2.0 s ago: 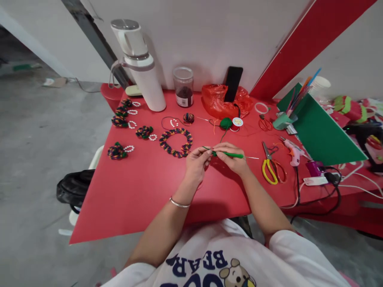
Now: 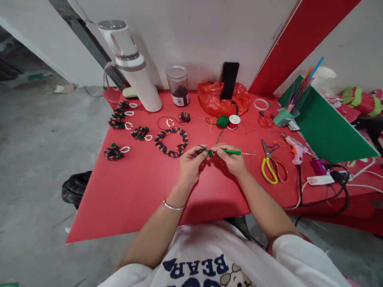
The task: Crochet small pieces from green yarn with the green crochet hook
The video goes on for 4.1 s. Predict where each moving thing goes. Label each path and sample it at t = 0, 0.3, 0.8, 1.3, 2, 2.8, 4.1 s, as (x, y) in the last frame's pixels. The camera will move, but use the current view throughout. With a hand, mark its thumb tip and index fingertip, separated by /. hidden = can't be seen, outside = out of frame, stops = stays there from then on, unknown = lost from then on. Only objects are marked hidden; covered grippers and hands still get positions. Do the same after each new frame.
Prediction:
green crochet hook: (232, 152) (233, 152) (233, 152) (230, 156) (223, 164) (223, 163) (229, 161)
right hand: (216, 150)/(213, 151) (218, 149)/(214, 152) (217, 150)/(214, 153) (214, 153)/(211, 156) (209, 158)/(206, 157) (209, 158)/(206, 156) (213, 161)/(210, 160)

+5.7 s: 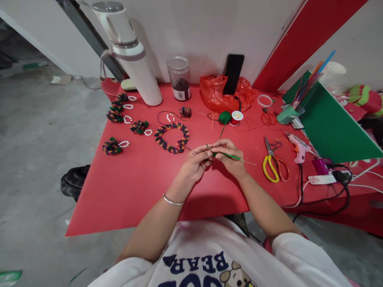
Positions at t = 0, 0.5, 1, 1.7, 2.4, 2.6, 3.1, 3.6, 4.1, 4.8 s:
green crochet hook: (231, 156) (236, 158) (236, 158) (234, 162) (235, 162) (236, 162) (237, 154) (233, 155) (237, 151) (238, 152)
right hand: (216, 156)/(211, 150) (219, 160)/(215, 152) (218, 160)/(213, 155) (214, 161)/(210, 155) (215, 164)/(212, 156) (216, 164)/(212, 157) (221, 156)/(216, 156) (217, 155)/(213, 153) (222, 150)/(216, 152) (223, 151)/(217, 155)

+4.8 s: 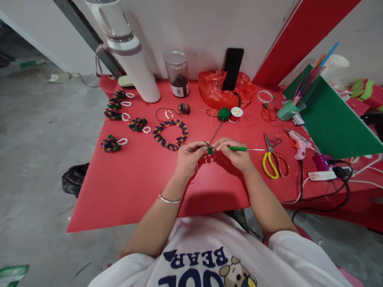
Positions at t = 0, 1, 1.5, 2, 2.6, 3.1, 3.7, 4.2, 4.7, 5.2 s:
green crochet hook: (237, 148) (238, 148) (238, 149) (237, 150) (237, 150) (237, 151) (233, 153) stops
right hand: (221, 147)/(216, 151) (222, 148)/(217, 150) (221, 150)/(216, 152) (221, 150)/(216, 153) (220, 149)/(216, 153) (220, 150)/(215, 154) (215, 151)/(212, 153) (213, 149)/(209, 150) (216, 149)/(210, 154) (216, 151)/(210, 155)

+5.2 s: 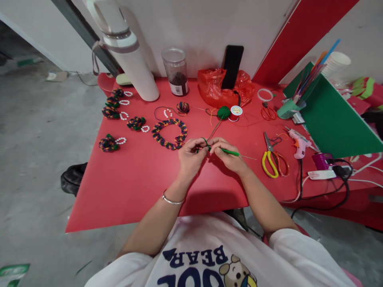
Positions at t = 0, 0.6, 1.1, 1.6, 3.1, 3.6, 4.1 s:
green crochet hook: (230, 152) (230, 153) (232, 149) (228, 157) (223, 159) stops
right hand: (215, 150)/(209, 155) (215, 150)/(210, 154) (217, 147)/(211, 152) (213, 153)/(207, 151) (210, 156)/(203, 147) stops

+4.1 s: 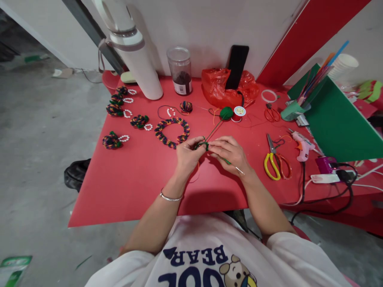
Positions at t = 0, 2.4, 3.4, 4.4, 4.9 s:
green crochet hook: (226, 160) (240, 156) (232, 161) (239, 151) (243, 148)
small green crochet piece: (206, 146) (213, 148) (210, 146) (212, 147) (215, 149)
left hand: (207, 146)/(204, 138) (203, 140)/(204, 150) (205, 144)/(209, 146) (210, 145)/(211, 147) (212, 147)/(213, 139)
right hand: (213, 156)/(205, 150) (222, 151)/(216, 152) (218, 154)/(211, 152) (224, 147)/(216, 148) (233, 145)/(224, 148)

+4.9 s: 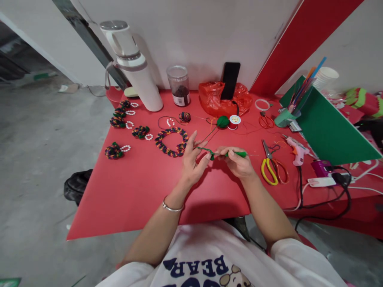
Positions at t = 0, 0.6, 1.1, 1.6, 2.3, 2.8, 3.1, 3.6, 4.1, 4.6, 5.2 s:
green crochet hook: (238, 154) (234, 163) (248, 151) (264, 156) (273, 180) (255, 169) (243, 159) (239, 156) (238, 157) (237, 159) (230, 167)
small green crochet piece: (212, 156) (212, 183) (235, 159) (239, 157) (240, 183) (223, 174) (214, 166) (212, 161) stops
green yarn ball: (223, 122) (218, 132) (222, 143) (229, 149) stops
left hand: (209, 154)/(210, 146) (190, 147)/(195, 133) (187, 140)/(194, 147) (229, 145)/(232, 128) (223, 171)/(230, 175) (225, 180)/(225, 155) (217, 173)/(216, 147) (214, 163)/(212, 145) (214, 162)/(215, 150) (214, 159)/(209, 142) (214, 159)/(209, 144)
right hand: (228, 152)/(221, 154) (222, 172)/(217, 176) (249, 148)/(241, 155) (258, 149)/(252, 151) (264, 179)/(251, 176) (239, 169)/(230, 170) (230, 161)/(221, 163) (227, 156)/(220, 158) (226, 155)/(220, 157) (225, 155)/(218, 156) (216, 163)/(210, 158)

